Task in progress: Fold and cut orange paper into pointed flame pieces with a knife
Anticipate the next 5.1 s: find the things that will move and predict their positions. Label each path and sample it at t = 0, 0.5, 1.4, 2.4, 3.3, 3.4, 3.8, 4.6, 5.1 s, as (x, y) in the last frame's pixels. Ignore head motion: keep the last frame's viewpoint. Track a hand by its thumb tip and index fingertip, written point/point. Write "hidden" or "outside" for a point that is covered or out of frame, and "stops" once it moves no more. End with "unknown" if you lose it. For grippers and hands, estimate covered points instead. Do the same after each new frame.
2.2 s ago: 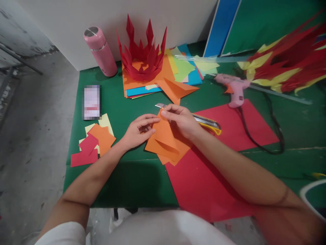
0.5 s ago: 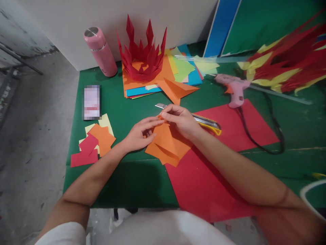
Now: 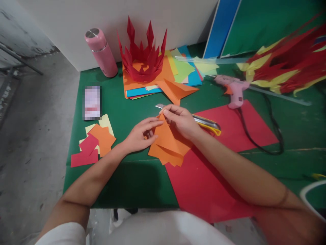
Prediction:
pointed orange paper piece: (166, 140) (166, 140) (166, 138) (164, 132) (164, 132) (164, 132) (165, 137) (166, 140) (166, 140)
left hand: (156, 135)/(165, 124) (155, 135)/(167, 123) (156, 133)/(164, 121) (156, 130)/(159, 113) (156, 130)/(158, 112) (156, 130)/(159, 112) (156, 132)/(162, 116) (154, 133)/(167, 125) (156, 133)/(168, 124)
right hand: (162, 110)/(161, 115) (159, 114)/(162, 116) (160, 111)/(161, 113) (154, 121)/(160, 124) (153, 121)/(162, 125) (153, 121)/(162, 125) (160, 110)/(162, 113) (158, 116)/(162, 117) (158, 115)/(161, 117)

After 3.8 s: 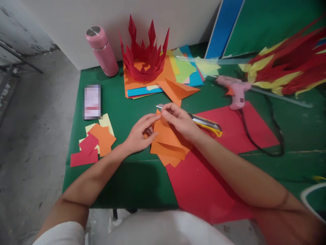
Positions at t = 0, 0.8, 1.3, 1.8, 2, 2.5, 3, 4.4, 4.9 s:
left hand: (156, 132)/(163, 116) (155, 133)/(168, 126) (156, 134)/(169, 124) (155, 134)/(169, 126) (155, 134)/(168, 126) (156, 135)/(169, 126) (156, 135)/(169, 124) (156, 132)/(165, 119) (157, 130)/(159, 110)
right hand: (161, 110)/(163, 114) (159, 116)/(163, 118) (159, 115)/(162, 117) (160, 115)/(163, 118) (160, 115)/(163, 118) (163, 111)/(163, 117) (162, 114)/(165, 116) (163, 109)/(163, 112) (155, 119)/(161, 122)

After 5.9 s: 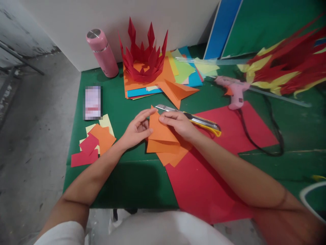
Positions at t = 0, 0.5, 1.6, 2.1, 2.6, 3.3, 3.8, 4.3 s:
pointed orange paper piece: (161, 132) (144, 121) (161, 124) (154, 125) (156, 128) (154, 127) stops
left hand: (154, 130)/(155, 109) (134, 113)/(131, 95) (147, 118)/(147, 115) (146, 122)/(153, 124) (152, 129)/(152, 120) (149, 121)/(151, 123) (155, 131)/(151, 125) (152, 128)/(157, 127)
right hand: (156, 118)/(164, 125) (158, 118)/(165, 125) (162, 117)/(164, 115) (155, 140)/(153, 143) (169, 141)/(162, 143) (161, 129)/(164, 130) (160, 127)/(165, 127) (159, 124)/(167, 125)

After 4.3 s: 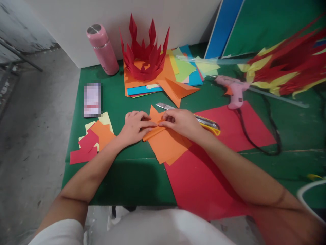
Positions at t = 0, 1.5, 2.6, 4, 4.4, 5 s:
right hand: (158, 123)/(166, 123) (161, 119)/(165, 121) (163, 134)/(156, 133) (170, 130)/(167, 133) (169, 131)/(165, 133) (157, 143)/(149, 138)

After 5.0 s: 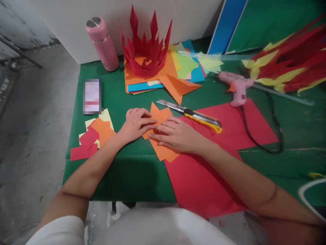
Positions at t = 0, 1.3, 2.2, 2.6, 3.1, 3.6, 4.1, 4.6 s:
left hand: (154, 124)/(156, 123) (153, 124)/(156, 122) (157, 136)/(156, 122) (157, 136)/(154, 118) (158, 137)/(155, 126) (151, 122)/(159, 122) (147, 120)/(156, 121) (148, 121)/(156, 121)
right hand: (157, 141)/(150, 136) (153, 143)/(146, 138) (184, 115)/(178, 108) (190, 113)/(183, 105) (186, 114)/(173, 114) (187, 115)/(174, 118) (182, 116)/(169, 117) (185, 116)/(171, 120)

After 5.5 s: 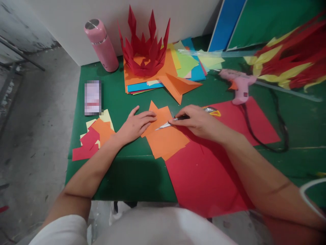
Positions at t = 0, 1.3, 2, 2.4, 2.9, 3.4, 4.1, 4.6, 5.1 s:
pointed orange paper piece: (156, 118) (157, 118) (156, 117) (158, 117) (156, 119) (153, 111) (174, 86) (175, 83) (175, 83)
yellow utility knife: (186, 118) (177, 124) (188, 111) (201, 113) (201, 113) (201, 113) (201, 113) (190, 112) (192, 112)
orange paper offcut strip: hidden hidden hidden hidden hidden (134, 121) (109, 133) stops
left hand: (149, 121)/(156, 121) (149, 121)/(156, 121) (154, 127)/(157, 119) (155, 132)/(158, 116) (154, 132)/(156, 116) (140, 119)/(141, 116) (117, 132)/(116, 131) (151, 129)/(148, 110) (147, 124)/(150, 114)
right hand: (179, 121)/(168, 123) (169, 126)/(158, 128) (188, 112)/(175, 109) (173, 112)/(158, 107) (160, 111)/(146, 106) (169, 100)/(163, 104) (178, 95)/(172, 91) (181, 111)/(176, 109) (173, 110)/(169, 109)

